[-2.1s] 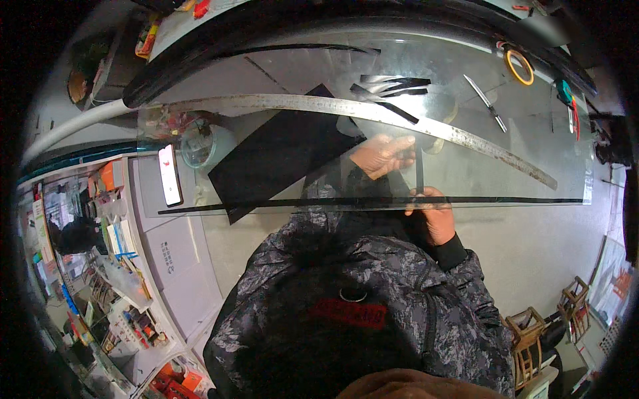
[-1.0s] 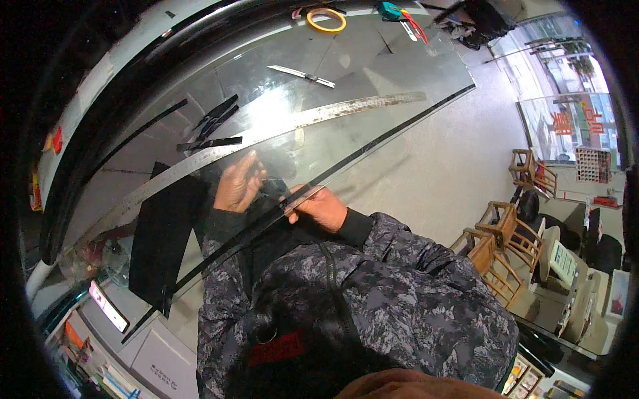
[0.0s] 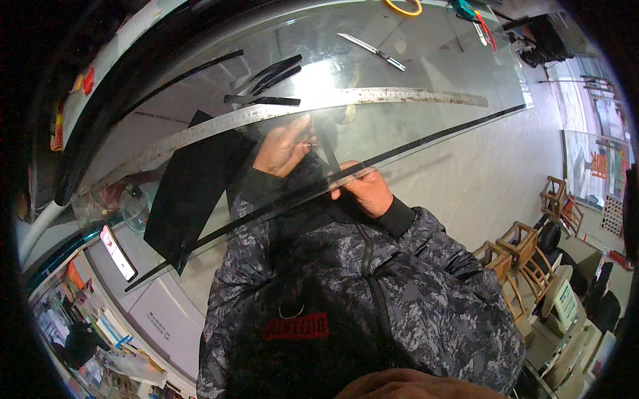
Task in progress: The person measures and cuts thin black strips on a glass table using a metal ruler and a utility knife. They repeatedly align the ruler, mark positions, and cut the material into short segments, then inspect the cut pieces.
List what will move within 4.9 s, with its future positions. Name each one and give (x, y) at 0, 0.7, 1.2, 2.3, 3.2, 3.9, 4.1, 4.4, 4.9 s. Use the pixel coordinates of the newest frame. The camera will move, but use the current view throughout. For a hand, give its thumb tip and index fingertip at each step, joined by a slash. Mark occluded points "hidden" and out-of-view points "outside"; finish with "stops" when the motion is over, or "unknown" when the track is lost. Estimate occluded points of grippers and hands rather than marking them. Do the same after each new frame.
short black film strip: (329, 152) (323, 152) (324, 155) (326, 151) (326, 148) (319, 135) (319, 134) (322, 142) (326, 149)
right hand: (340, 178)/(332, 178) (337, 177)/(330, 177) (338, 179)/(328, 178) (342, 178)/(333, 175) (341, 183)/(334, 181) (340, 175)/(335, 157) (334, 163)/(329, 139) (329, 165)/(320, 159) (334, 168)/(329, 168)

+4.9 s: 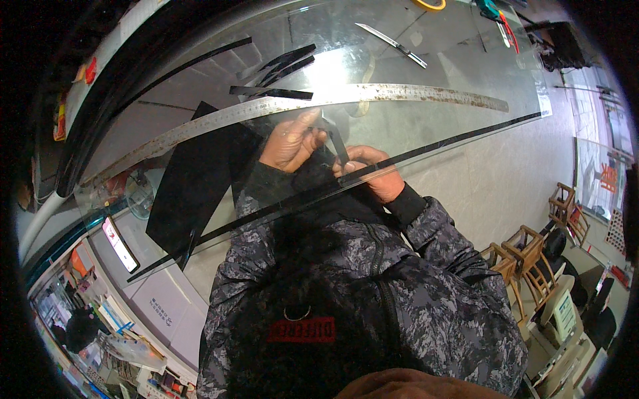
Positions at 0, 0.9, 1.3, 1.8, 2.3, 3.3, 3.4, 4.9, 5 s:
left hand: (311, 112)/(322, 112) (311, 111)/(322, 110) (312, 110)/(322, 109) (311, 111)/(321, 111) (304, 112)/(314, 109) (323, 163)/(341, 155) (322, 162)/(339, 154) (321, 170)/(331, 155) (324, 174)/(333, 159)
right hand: (346, 165)/(341, 164) (350, 177)/(345, 171) (349, 177)/(344, 170) (347, 180)/(344, 176) (356, 182)/(347, 180) (354, 186)/(344, 186) (353, 185)/(343, 185) (358, 183)/(350, 181) (358, 185)/(350, 182)

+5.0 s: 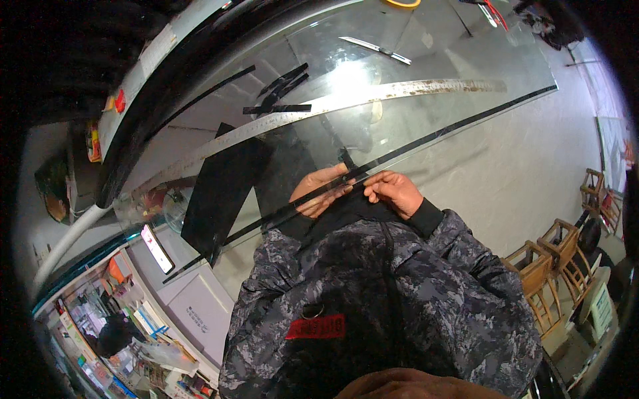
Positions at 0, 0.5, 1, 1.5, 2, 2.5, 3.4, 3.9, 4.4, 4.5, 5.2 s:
long metal ruler: (292, 116) (292, 116) (258, 124) (297, 146) (388, 147) (372, 168) (515, 179) (536, 163) (457, 135) (454, 133) (428, 133)
short black film strip: (345, 158) (340, 146) stops
left hand: (339, 177)/(347, 164) (359, 194)/(372, 184) (355, 217)/(369, 200) (362, 200)/(366, 178) (342, 195)/(343, 167) (335, 192)/(350, 173) (446, 211)/(478, 169) (442, 207)/(451, 166) (368, 205)/(361, 177) (365, 204)/(358, 174) (339, 197)/(340, 165)
right hand: (375, 186)/(367, 185) (369, 139)/(354, 121) (369, 99)/(354, 89) (429, 115)/(407, 107) (435, 137)/(424, 129) (438, 146)/(427, 133) (570, 159)/(557, 131) (610, 137)/(590, 122) (483, 116)/(473, 124) (475, 116)/(466, 125) (476, 123)/(480, 124)

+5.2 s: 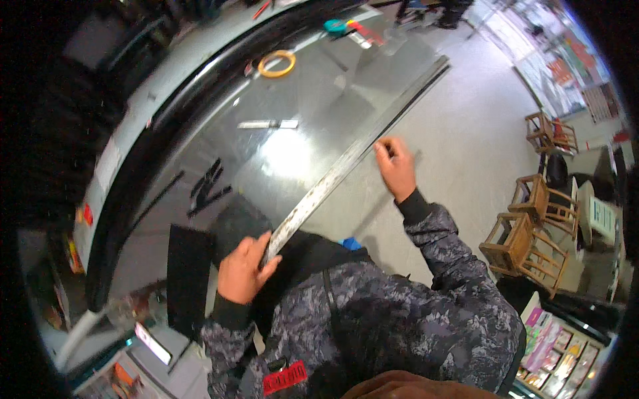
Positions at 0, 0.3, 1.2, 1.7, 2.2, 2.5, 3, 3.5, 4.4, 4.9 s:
long metal ruler: (333, 177) (326, 187) (338, 181) (335, 175) (333, 179) (329, 185) (337, 182) (338, 185) (319, 206) (319, 206)
left hand: (277, 259)/(268, 234) (271, 257)/(262, 234) (294, 275)/(292, 268) (309, 257)/(312, 251) (266, 237)/(274, 232) (249, 227)/(265, 219) (248, 230)/(264, 224) (250, 229)/(267, 222) (258, 221)/(269, 213) (246, 206)/(254, 193)
right hand: (375, 147)/(379, 146) (368, 145)/(373, 127) (372, 150)/(374, 133) (367, 154)/(370, 136) (361, 160)/(365, 141) (375, 142)/(380, 124) (393, 102)/(409, 88) (396, 101)/(413, 87) (408, 140)/(408, 128) (332, 243)/(329, 238)

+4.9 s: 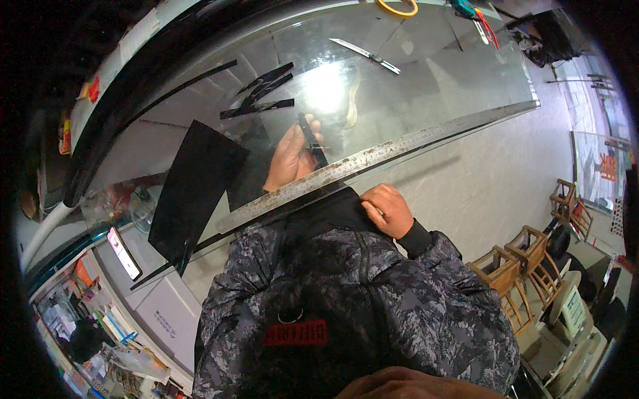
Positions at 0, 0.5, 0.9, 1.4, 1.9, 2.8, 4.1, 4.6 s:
right hand: (366, 206)/(365, 199) (341, 214)/(342, 207) (341, 213)/(341, 206) stops

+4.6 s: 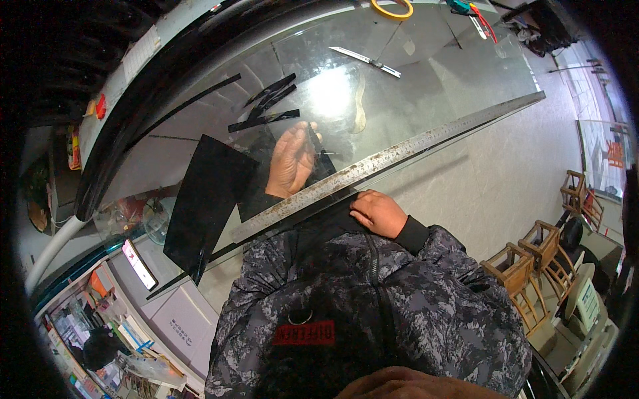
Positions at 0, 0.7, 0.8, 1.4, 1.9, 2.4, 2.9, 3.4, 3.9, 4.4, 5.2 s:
short black film strip: (321, 152) (322, 159) (324, 160) (327, 160) (328, 160) (328, 159) (330, 159) (334, 155) stops
left hand: (300, 133)/(304, 126) (307, 132)/(306, 126) (308, 133)/(307, 127) (309, 133)/(308, 127) (313, 133)/(311, 128) (315, 135)/(313, 130) (315, 134)/(314, 130) stops
right hand: (355, 215)/(355, 208) (345, 178)/(338, 178) (345, 167)/(335, 168) (339, 154)/(322, 166) (335, 153)/(325, 160) (336, 158)/(333, 161) (339, 158)/(338, 162) (356, 162)/(353, 164) (361, 176)/(354, 171) (354, 190)/(343, 173) (345, 185)/(337, 185)

